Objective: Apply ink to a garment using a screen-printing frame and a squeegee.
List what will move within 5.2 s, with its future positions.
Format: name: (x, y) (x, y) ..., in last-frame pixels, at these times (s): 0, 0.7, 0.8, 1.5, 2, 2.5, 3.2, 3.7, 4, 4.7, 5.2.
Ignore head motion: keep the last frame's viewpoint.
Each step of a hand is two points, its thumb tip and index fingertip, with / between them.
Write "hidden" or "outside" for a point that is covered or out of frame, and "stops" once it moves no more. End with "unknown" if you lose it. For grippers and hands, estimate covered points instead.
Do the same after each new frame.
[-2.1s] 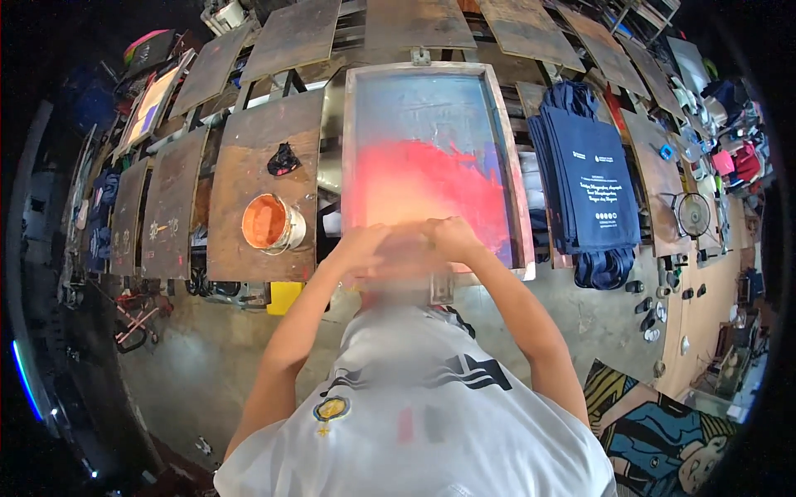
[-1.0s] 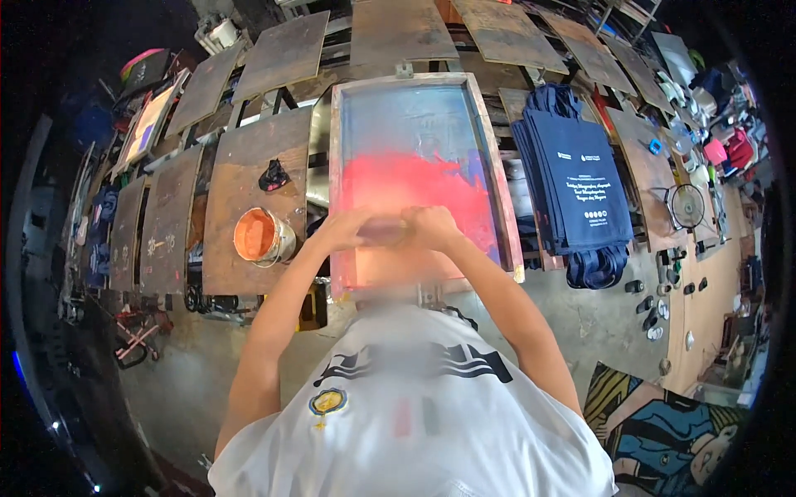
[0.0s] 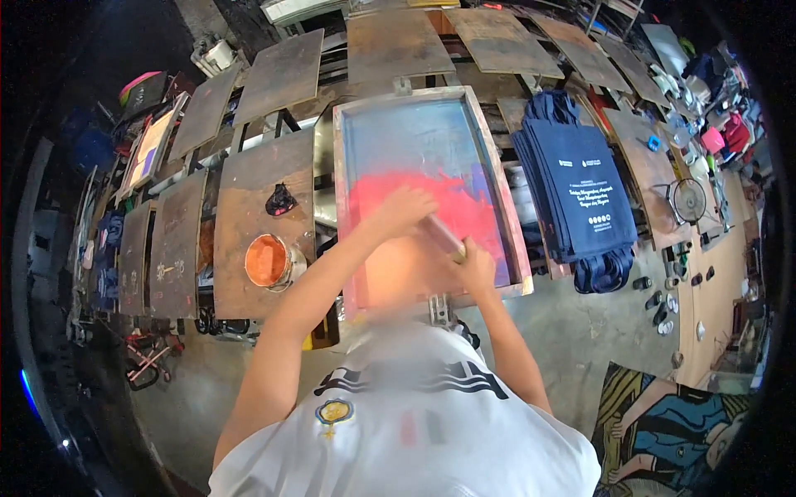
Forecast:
wooden squeegee: (442, 235) (428, 242) (435, 241) (450, 237) (416, 229) (435, 227) (371, 230) (424, 212) (434, 211) (368, 226) (389, 207)
left hand: (418, 232)/(431, 213) (407, 236)/(423, 215) (417, 237)/(431, 215) (427, 234)/(442, 211) (402, 225)/(410, 201) (417, 218)/(438, 206) (367, 242)/(349, 222) (404, 219)/(412, 193) (418, 210)/(428, 190) (371, 240)/(348, 219) (379, 216)/(374, 189)
right hand: (443, 260)/(464, 251) (430, 263)/(448, 256) (437, 264)/(459, 256) (439, 263)/(465, 259) (417, 253)/(441, 238) (434, 249)/(445, 245) (394, 236)/(387, 207) (434, 240)/(446, 215) (439, 237)/(458, 220) (392, 225)/(388, 205) (410, 227)/(412, 206)

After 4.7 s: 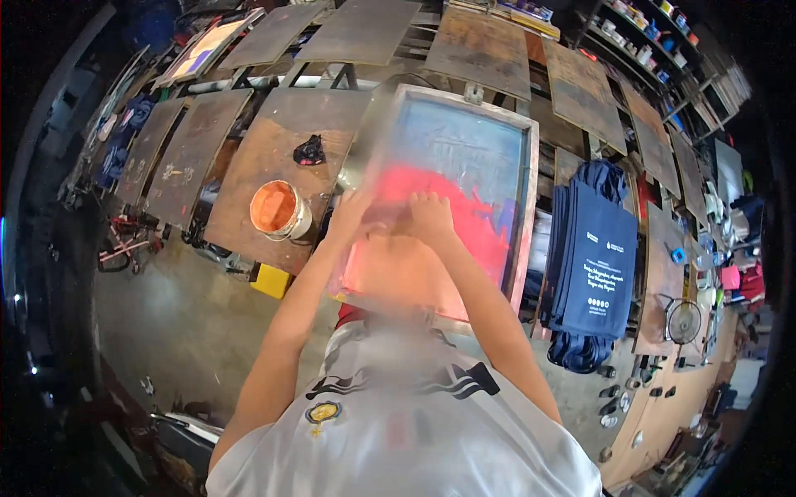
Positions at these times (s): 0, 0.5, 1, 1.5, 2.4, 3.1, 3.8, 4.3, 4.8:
wooden squeegee: (389, 214) (417, 206) (420, 201) (371, 228) (379, 223) (385, 221) (399, 227) (428, 218) (451, 232)
left hand: (386, 229)/(374, 199) (404, 210)/(411, 182) (405, 209)/(415, 182) (374, 244)/(354, 218) (375, 236)/(361, 211) (383, 236)/(363, 212) (391, 229)/(381, 205) (412, 217)/(410, 195) (433, 234)/(439, 205)
right hand: (411, 223)/(417, 203) (428, 234)/(439, 215) (434, 217)/(446, 212) (401, 228)/(396, 207) (404, 222)/(401, 203) (410, 233)/(404, 204) (417, 239)/(426, 215) (440, 233)/(455, 220) (449, 247)/(474, 237)

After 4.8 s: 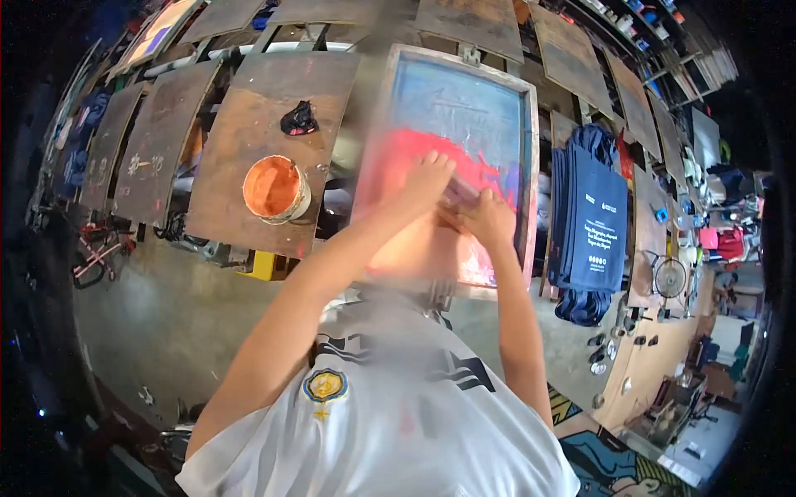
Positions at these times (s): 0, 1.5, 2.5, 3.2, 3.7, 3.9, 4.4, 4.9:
wooden squeegee: (459, 195) (457, 228) (399, 223) (402, 216) (397, 235) (401, 211) (404, 227) (398, 206)
left hand: (440, 198)/(445, 168) (448, 212)/(468, 199) (396, 236)/(385, 210) (399, 226)/(386, 201) (387, 244)/(377, 217) (397, 223)/(385, 194) (392, 235)/(388, 217) (384, 219)/(379, 203)
right hand: (460, 211)/(483, 200) (439, 244)/(467, 251) (424, 241)/(431, 225) (426, 227)/(431, 211) (419, 251)/(424, 234) (423, 223)/(429, 206) (430, 228)/(430, 217) (426, 210)/(425, 202)

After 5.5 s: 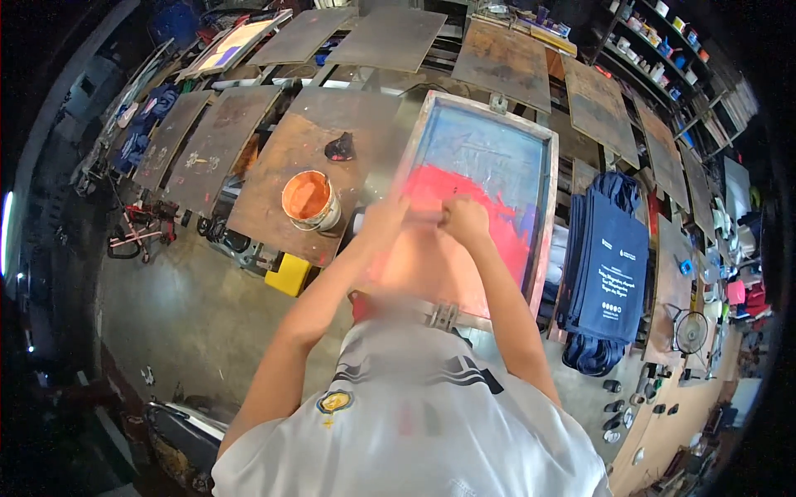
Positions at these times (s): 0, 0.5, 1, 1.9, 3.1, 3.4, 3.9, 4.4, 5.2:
wooden squeegee: (420, 217) (416, 280) (422, 239) (423, 246) (416, 287) (418, 259) (417, 266) (422, 236) (422, 252)
left hand: (407, 227)/(401, 210) (394, 285)/(394, 269) (401, 246)/(402, 232) (404, 248)/(408, 234) (394, 287)/(398, 273) (405, 267)/(399, 252) (400, 275)/(400, 252) (407, 244)/(414, 222) (412, 261)/(415, 236)
right hand: (447, 221)/(449, 218) (442, 280)/(443, 274) (444, 244)/(445, 238) (445, 251)/(446, 246) (438, 295)/(436, 287) (440, 271)/(446, 260) (439, 276)/(443, 260) (441, 255)/(451, 236) (435, 268)/(448, 255)

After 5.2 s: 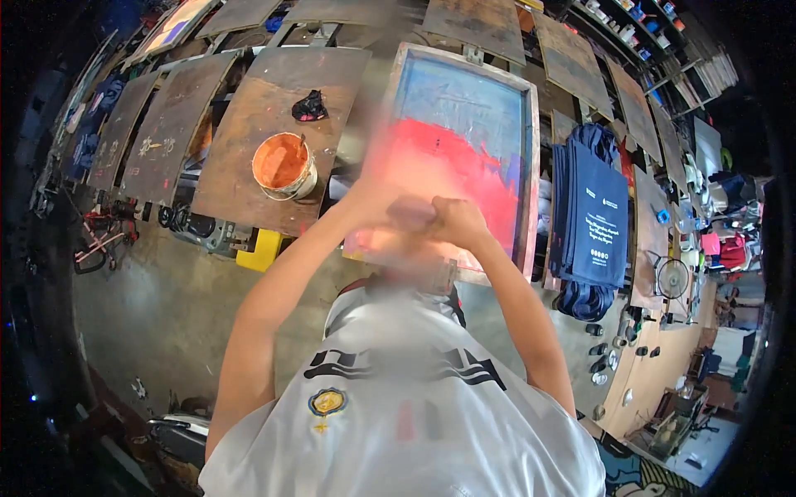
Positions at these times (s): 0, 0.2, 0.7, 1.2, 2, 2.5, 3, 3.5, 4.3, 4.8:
wooden squeegee: (412, 212) (405, 227) (402, 208) (408, 201) (404, 210) (403, 194) (398, 221) (401, 224) (401, 219) (397, 207)
left hand: (403, 223)/(405, 196) (388, 239)/(388, 211) (395, 221)/(394, 191) (396, 219)/(393, 194) (392, 223)/(387, 200) (390, 200)/(388, 177) (382, 234)/(378, 207) (386, 235)/(385, 208) (381, 227)/(384, 203) (384, 209)/(390, 185)
right hand: (426, 228)/(438, 213) (425, 237)/(432, 228) (423, 227)/(431, 208) (426, 216)/(437, 205) (424, 222)/(431, 208) (418, 204)/(431, 192) (418, 238)/(422, 220) (422, 235)/(429, 224) (417, 232)/(429, 219) (409, 231)/(421, 219)

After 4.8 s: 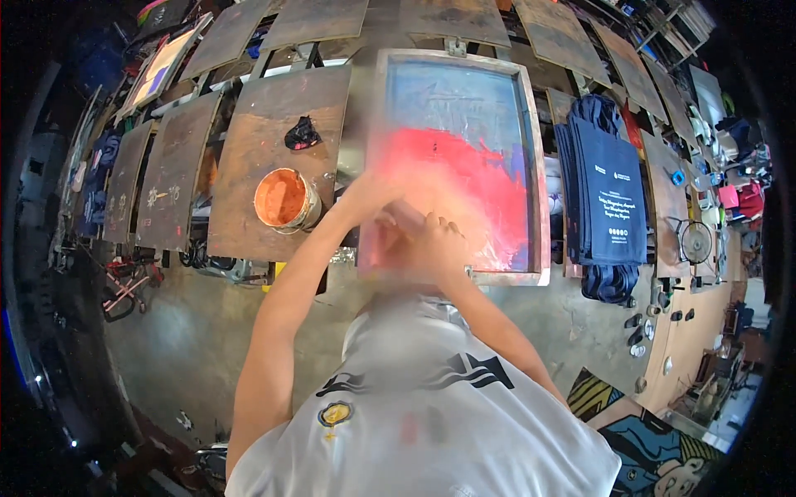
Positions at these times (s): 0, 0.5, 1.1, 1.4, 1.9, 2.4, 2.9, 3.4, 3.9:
wooden squeegee: (405, 220) (401, 241) (404, 199) (435, 238) (404, 221) (473, 252) (432, 244) (442, 254) (431, 263)
left hand: (393, 223)/(394, 199) (391, 253)/(385, 226) (391, 207)/(393, 183) (424, 256)/(413, 231) (399, 232)/(384, 215) (456, 261)/(453, 239) (419, 252)/(411, 238) (426, 264)/(429, 247) (406, 274)/(412, 256)
right hand: (421, 241)/(431, 228) (425, 253)/(427, 238) (423, 219)/(434, 205) (462, 245)/(463, 231) (431, 218)/(431, 209) (489, 265)/(496, 250) (460, 248)/(458, 240) (471, 263)/(471, 255) (458, 273)/(456, 263)

